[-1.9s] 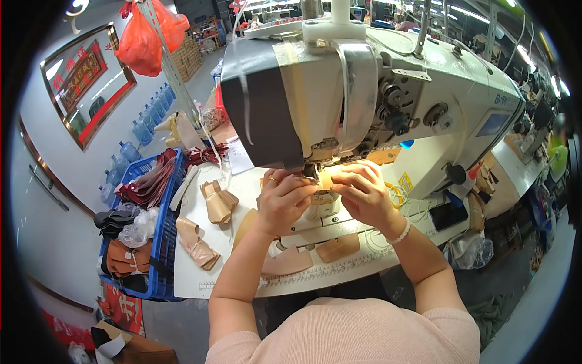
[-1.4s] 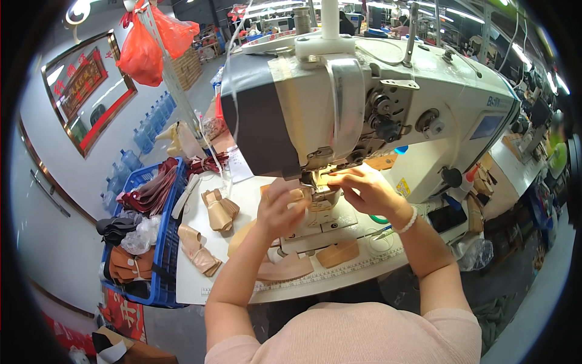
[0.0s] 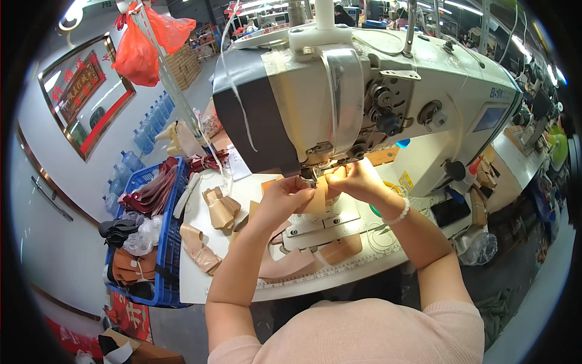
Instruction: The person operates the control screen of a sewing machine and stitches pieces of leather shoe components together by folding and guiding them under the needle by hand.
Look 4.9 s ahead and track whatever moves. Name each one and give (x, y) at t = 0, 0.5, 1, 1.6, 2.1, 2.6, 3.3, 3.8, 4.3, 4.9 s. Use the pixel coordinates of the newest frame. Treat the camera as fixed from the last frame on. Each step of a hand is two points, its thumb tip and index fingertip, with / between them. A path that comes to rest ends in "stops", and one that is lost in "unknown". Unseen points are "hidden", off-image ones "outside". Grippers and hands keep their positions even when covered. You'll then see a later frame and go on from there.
U-shaped beige leather shoe upper: (311, 198) (308, 194) (304, 193) (299, 184) (302, 189) (274, 162) (284, 176) (293, 189) stops
small tan leather heel piece: (335, 182) (332, 184) (329, 184) (332, 179) (323, 176) hidden hidden hidden hidden hidden
small tan leather heel piece: (341, 249) (341, 249) (341, 249) (341, 249) (341, 249) (341, 249) (341, 249) (337, 248) (341, 236) (328, 245)
left hand: (314, 192)/(312, 191) (308, 182)/(310, 181) (305, 194)/(300, 186) (312, 201)/(318, 197) (296, 193)/(293, 173) (254, 150)/(241, 145) (307, 166)/(309, 170) (336, 258)/(333, 252) (340, 259)/(342, 250) (316, 240)/(317, 237)
right hand: (334, 175)/(343, 179) (334, 172)/(342, 173) (334, 190)/(337, 178) (340, 198)/(333, 191) (344, 181)/(331, 176) (328, 144)/(332, 140) (346, 174)/(345, 166) (351, 257)/(349, 251) (355, 232)/(356, 231) (340, 244)/(341, 236)

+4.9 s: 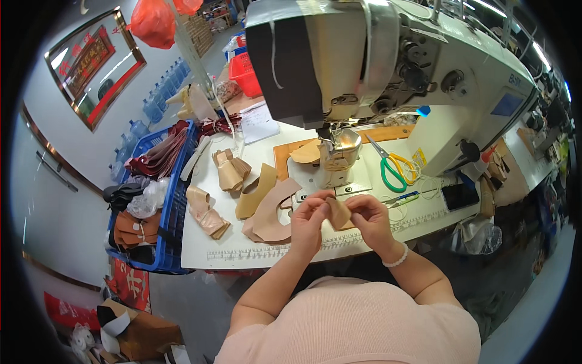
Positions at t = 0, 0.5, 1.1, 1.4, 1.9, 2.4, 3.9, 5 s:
small tan leather heel piece: (338, 213) (332, 219) (328, 187) (323, 159) (325, 159) (324, 151) (360, 211) (341, 154)
U-shaped beige leather shoe upper: (267, 219) (267, 219) (267, 219) (267, 219) (267, 219) (267, 219) (282, 205) (321, 167)
left hand: (327, 207)/(327, 203) (325, 216)/(322, 212) (324, 176)/(326, 175) (319, 147)/(322, 149) (320, 148)/(322, 149) (318, 143)/(318, 147) (281, 188)/(272, 179) (323, 157)/(324, 156)
right hand: (351, 212)/(352, 204) (336, 219)/(334, 211) (345, 204)/(345, 196) (377, 216)/(379, 213) (376, 215)/(379, 212) (376, 216)/(378, 213) (364, 215)/(364, 210) (345, 149)/(348, 147)

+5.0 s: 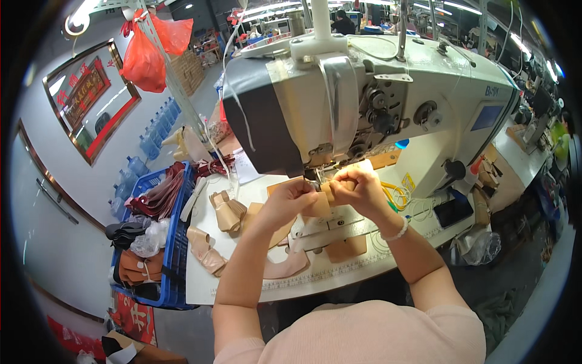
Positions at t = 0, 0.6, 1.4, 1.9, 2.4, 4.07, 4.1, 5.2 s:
small tan leather heel piece: (331, 191) (334, 187) (337, 187) (329, 178) (332, 176) (339, 181) stops
U-shaped beige leather shoe upper: (311, 207) (306, 200) (307, 223) (305, 216) (298, 210) (317, 196) stops
left hand: (315, 195)/(316, 194) (313, 187)/(315, 186) (313, 204)/(320, 200) (309, 195)/(314, 188) (303, 239)/(315, 236) (311, 185)/(315, 186) (311, 185)/(314, 185) (317, 203)/(319, 194)
right hand: (334, 186)/(337, 184) (333, 180)/(335, 183) (345, 205)/(340, 199) (341, 191)/(335, 187) (357, 191)/(348, 189) (333, 174)/(344, 179) (334, 174)/(344, 179) (344, 201)/(337, 192)

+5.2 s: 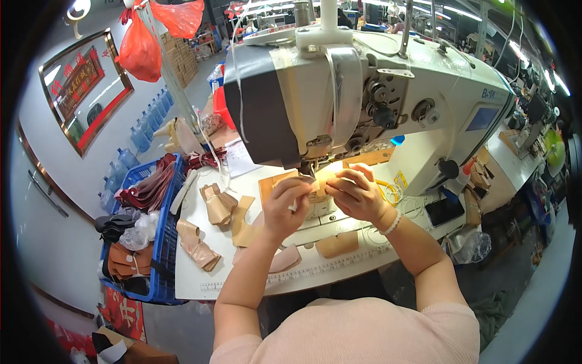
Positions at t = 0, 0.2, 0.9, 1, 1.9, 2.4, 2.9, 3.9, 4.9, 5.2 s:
U-shaped beige leather shoe upper: (307, 188) (308, 187) (302, 182) (301, 183) (285, 184) stops
small tan leather heel piece: (337, 244) (337, 244) (337, 244) (337, 244) (337, 244) (337, 243) (350, 201) (317, 253) (306, 191) (304, 188)
left hand: (308, 198)/(310, 189) (306, 200)/(313, 194) (300, 187)/(303, 182) (298, 185)/(301, 180) (294, 196)/(287, 189) (332, 255)/(331, 250) (328, 248)/(328, 226) (312, 251)/(307, 250) (305, 180)/(306, 185) (303, 180)/(305, 182)
right hand: (336, 197)/(328, 188) (336, 197)/(328, 188) (336, 178)/(321, 171) (335, 179)/(321, 170) (339, 192)/(342, 188) (347, 255)/(344, 247) (361, 214)/(358, 210) (323, 252)/(322, 246) (362, 244)/(365, 242) (359, 243)/(362, 241)

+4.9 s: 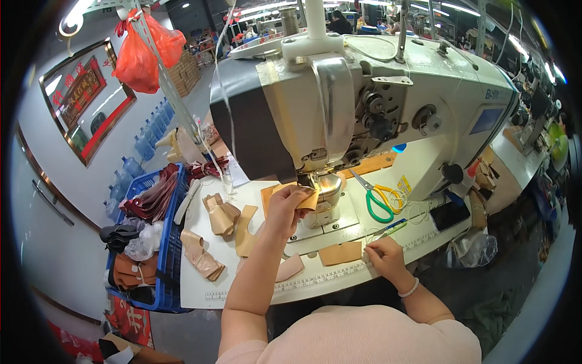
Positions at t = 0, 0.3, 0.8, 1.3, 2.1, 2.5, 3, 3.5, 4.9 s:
small tan leather heel piece: (307, 199) (305, 197) (307, 192) (315, 201) (348, 242) (352, 242) (356, 243) (348, 244) (330, 230)
U-shaped beige leather shoe upper: (245, 233) (245, 233) (245, 233) (245, 233) (250, 235) (234, 214) (258, 261) (268, 256) (217, 249)
left hand: (306, 188)/(307, 193) (304, 187)/(306, 190) (303, 187)/(307, 187) (307, 209)/(309, 207) (290, 230)/(281, 219) (238, 208)/(234, 199) (266, 231)/(265, 220) (272, 237)/(269, 230) (226, 215)/(225, 208)
right hand: (366, 250)/(369, 248) (363, 249)/(366, 246) (364, 250)/(367, 248) (348, 241)/(355, 231) (357, 244)/(355, 242) (361, 242)/(358, 241) (368, 242)/(367, 238) (358, 246)/(358, 244) (335, 229)/(336, 224)

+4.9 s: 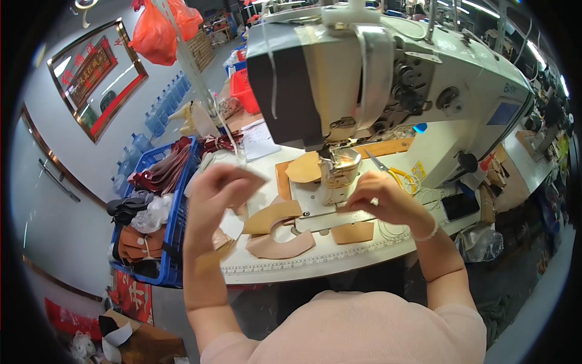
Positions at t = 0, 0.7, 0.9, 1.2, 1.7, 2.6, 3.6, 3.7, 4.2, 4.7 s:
small tan leather heel piece: (346, 208) (347, 167) (348, 167) (346, 168) (346, 166) (344, 157) (349, 176) (346, 171) (348, 166) (347, 166)
U-shaped beige leather shoe upper: (227, 223) (319, 195) (320, 195) (319, 195) (320, 207) (303, 184) (317, 183) (314, 179) (324, 175) (323, 175)
left hand: (240, 187)/(239, 180) (325, 168)/(325, 169) (324, 165)/(324, 164) (326, 166)/(325, 166) (323, 181)/(329, 176) (314, 201)/(317, 199) (315, 178)/(315, 176) (315, 176)/(315, 174) (324, 165)/(325, 165) (324, 165)/(327, 166)
right hand: (350, 208)/(350, 204) (340, 162)/(342, 162) (340, 161)/(342, 162) (339, 165)/(342, 161) (354, 183)/(351, 179) (366, 171)/(359, 168) (357, 168)/(354, 168) (350, 164)/(349, 166) (341, 154)/(345, 152) (338, 153)/(341, 149)

